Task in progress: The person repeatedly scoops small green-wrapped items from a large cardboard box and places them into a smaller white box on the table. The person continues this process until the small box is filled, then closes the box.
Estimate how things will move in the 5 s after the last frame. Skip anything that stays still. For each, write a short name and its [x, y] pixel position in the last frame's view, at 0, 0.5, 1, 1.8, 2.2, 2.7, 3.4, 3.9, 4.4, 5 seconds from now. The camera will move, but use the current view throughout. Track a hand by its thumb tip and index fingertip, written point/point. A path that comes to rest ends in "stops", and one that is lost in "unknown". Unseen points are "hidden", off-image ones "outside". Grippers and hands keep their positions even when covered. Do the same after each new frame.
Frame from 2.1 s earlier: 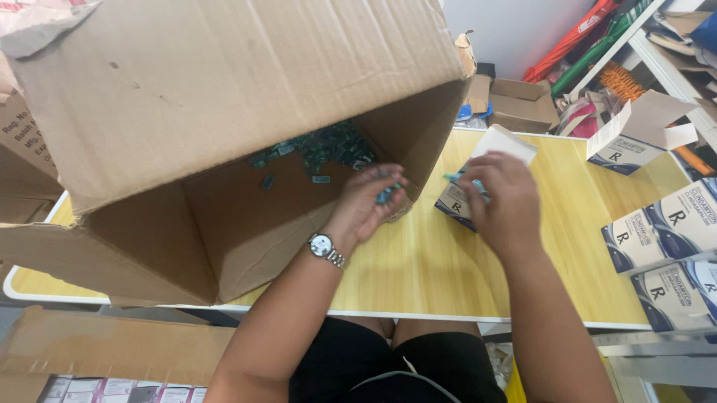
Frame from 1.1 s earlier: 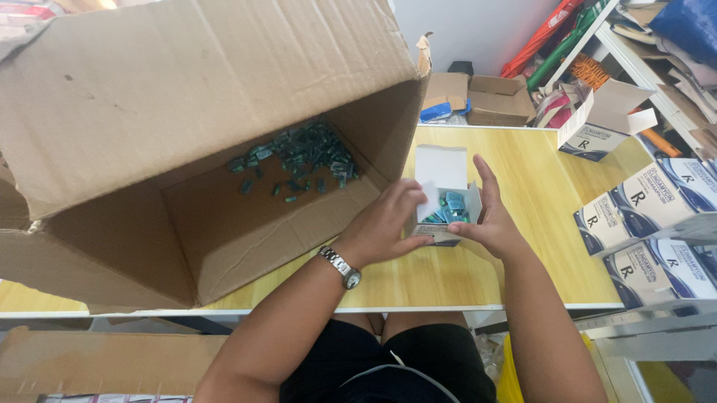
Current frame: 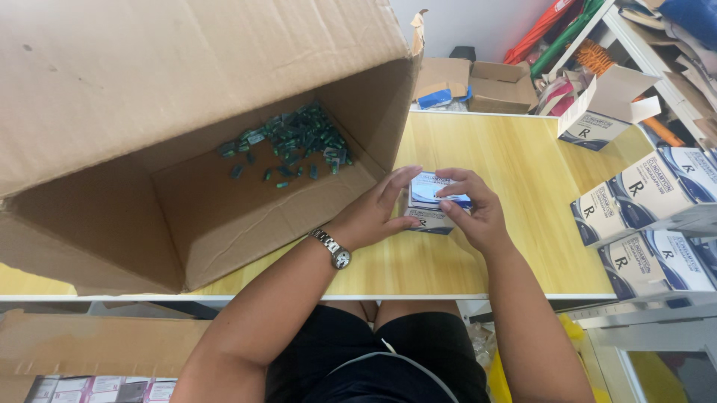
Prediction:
small white and blue Rx box: [435, 201] [432, 199] [497, 167] [623, 156] [613, 168] stops
small white and blue Rx box: [599, 114] [599, 114] [599, 114] [599, 114] [606, 105] [514, 139] [449, 192] stops
handful of green-wrapped items: hidden hidden hidden hidden hidden hidden hidden hidden [329, 161] [359, 189]
left hand: [418, 227]/[420, 169] [415, 222]/[431, 191] [411, 226]/[421, 173] [410, 224]/[420, 173] [411, 218]/[421, 174] [327, 153]/[285, 112] [346, 169]/[318, 117] [314, 148]/[308, 141] [327, 137]/[329, 137] [365, 168]/[369, 177]
right hand: [442, 206]/[442, 197] [429, 211]/[435, 203] [505, 183]/[507, 156] [533, 171]/[561, 156] [559, 142]/[569, 126] [445, 197]/[468, 168] [330, 248]/[337, 240] [343, 231]/[342, 225] [348, 215]/[358, 202] [363, 192]/[378, 174]

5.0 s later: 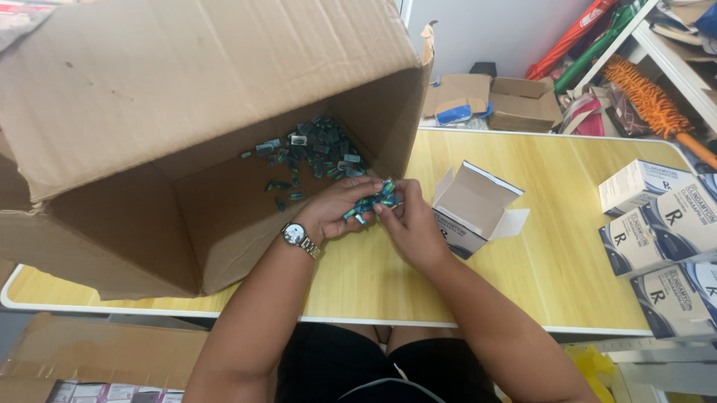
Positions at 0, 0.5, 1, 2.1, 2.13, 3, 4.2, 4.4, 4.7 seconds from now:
handful of green-wrapped items: [373, 203] [372, 202] [368, 203] [350, 196] [350, 195] [362, 204] stops
left hand: [379, 182]/[383, 191] [378, 183]/[381, 189] [378, 186]/[380, 193] [363, 174]/[368, 180] [363, 174]/[369, 180] [375, 184]/[379, 191] [371, 190]/[380, 199] [377, 192]/[381, 203] [378, 191]/[393, 193]
right hand: [377, 206]/[393, 189] [390, 204]/[388, 193] [400, 206]/[386, 190] [371, 229]/[379, 208] [371, 229]/[379, 209] [391, 195]/[387, 201] [406, 190]/[398, 197] [388, 195]/[384, 205] [392, 198]/[382, 205]

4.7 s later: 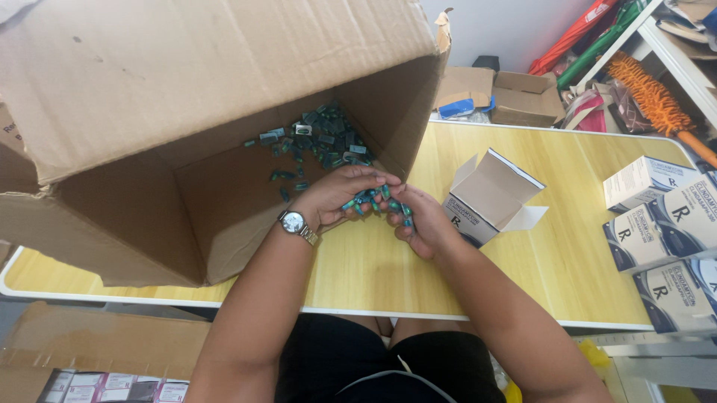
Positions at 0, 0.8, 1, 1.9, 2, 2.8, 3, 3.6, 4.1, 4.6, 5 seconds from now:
handful of green-wrapped items: [365, 199] [362, 196] [363, 201] [362, 192] [365, 192] [355, 182] [359, 185] [371, 194] [355, 181] [370, 187] [366, 183]
left hand: [382, 180]/[396, 183] [380, 172]/[394, 177] [383, 178]/[395, 181] [375, 160]/[393, 166] [377, 161]/[395, 168] [365, 157]/[382, 155] [371, 158]/[388, 157] [388, 168]/[401, 169] [360, 151]/[378, 152] [374, 153]/[389, 156] [366, 149]/[378, 150]
right hand: [395, 188]/[385, 195] [407, 184]/[402, 188] [393, 186]/[393, 190] [393, 185]/[391, 188] [393, 184]/[386, 188] [408, 186]/[398, 189] [403, 179]/[397, 191] [395, 183]/[387, 193] [395, 187]/[398, 191] [390, 190]/[387, 197] [392, 187]/[391, 193]

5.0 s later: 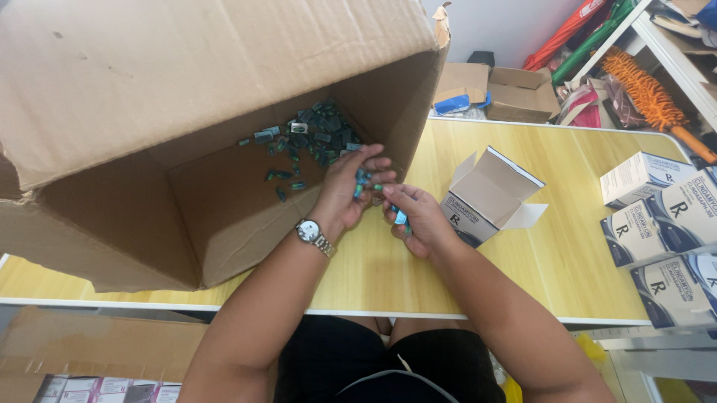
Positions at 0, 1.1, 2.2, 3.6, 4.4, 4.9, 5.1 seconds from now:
handful of green-wrapped items: [363, 184] [363, 176] [365, 178] [370, 185] [372, 185] stops
left hand: [363, 150]/[375, 151] [358, 147]/[368, 156] [360, 148]/[377, 157] [349, 146]/[380, 164] [352, 145]/[384, 164] [353, 148]/[388, 165] [357, 144]/[393, 167]
right hand: [389, 188]/[389, 194] [381, 200]/[380, 206] [458, 173]/[462, 172] [374, 205]/[376, 189] [377, 201]/[376, 187] [406, 176]/[409, 168] [387, 190]/[389, 173]

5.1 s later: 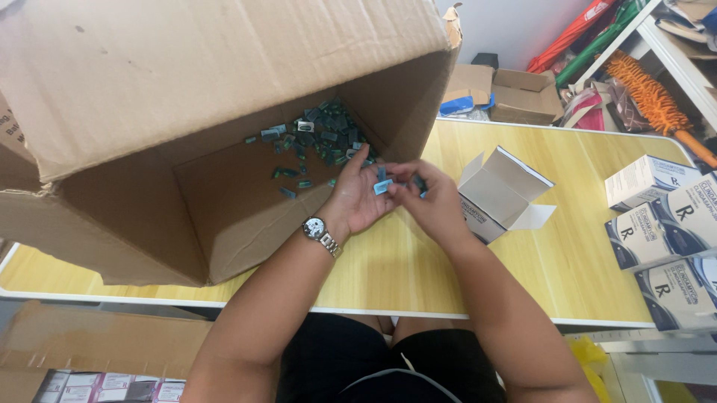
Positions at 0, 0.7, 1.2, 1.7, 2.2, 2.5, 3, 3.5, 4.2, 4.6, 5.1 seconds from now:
handful of green-wrapped items: [382, 182] [385, 179] [396, 186] [422, 187] [399, 191] [417, 186] [407, 208] [403, 205] [458, 174] hidden hidden
left hand: [363, 142]/[398, 166] [359, 142]/[394, 163] [365, 142]/[401, 166] [363, 141]/[399, 166] [362, 139]/[395, 165] [356, 141]/[387, 161] [428, 206]/[423, 178] [359, 177]/[310, 131] [356, 170]/[347, 151] [361, 162]/[350, 161] [355, 143]/[359, 158]
right hand: [393, 188]/[395, 171] [431, 175]/[428, 172] [385, 197]/[397, 180] [439, 163]/[426, 170] [384, 197]/[392, 182] [423, 168]/[413, 172] [420, 174]/[390, 180] [410, 169]/[398, 182] [449, 150]/[439, 155] [462, 165]/[470, 150] [375, 194]/[386, 182]

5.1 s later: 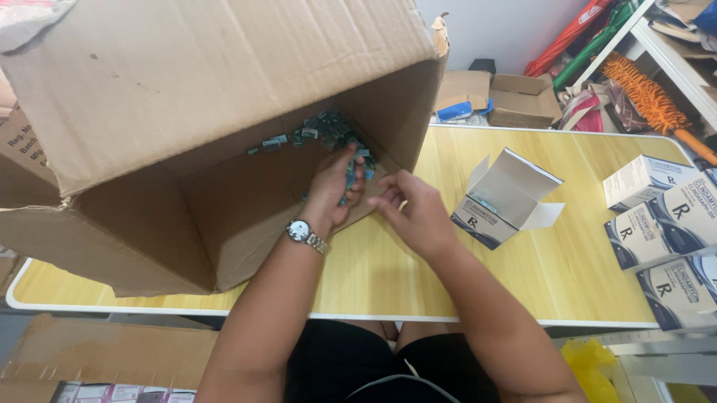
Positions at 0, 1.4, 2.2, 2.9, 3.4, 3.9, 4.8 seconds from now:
handful of green-wrapped items: [351, 177] [362, 185] [370, 185] [374, 181] stops
left hand: [353, 149]/[357, 164] [359, 155]/[369, 167] [358, 161]/[371, 171] [365, 158]/[378, 169] [355, 155]/[369, 165] [357, 159]/[374, 168] [361, 158]/[376, 168]
right hand: [372, 199]/[383, 187] [361, 222]/[365, 192] [374, 201]/[383, 183] [371, 199]/[383, 190] [418, 177]/[416, 178] [389, 184]/[390, 187] [378, 193]/[379, 181]

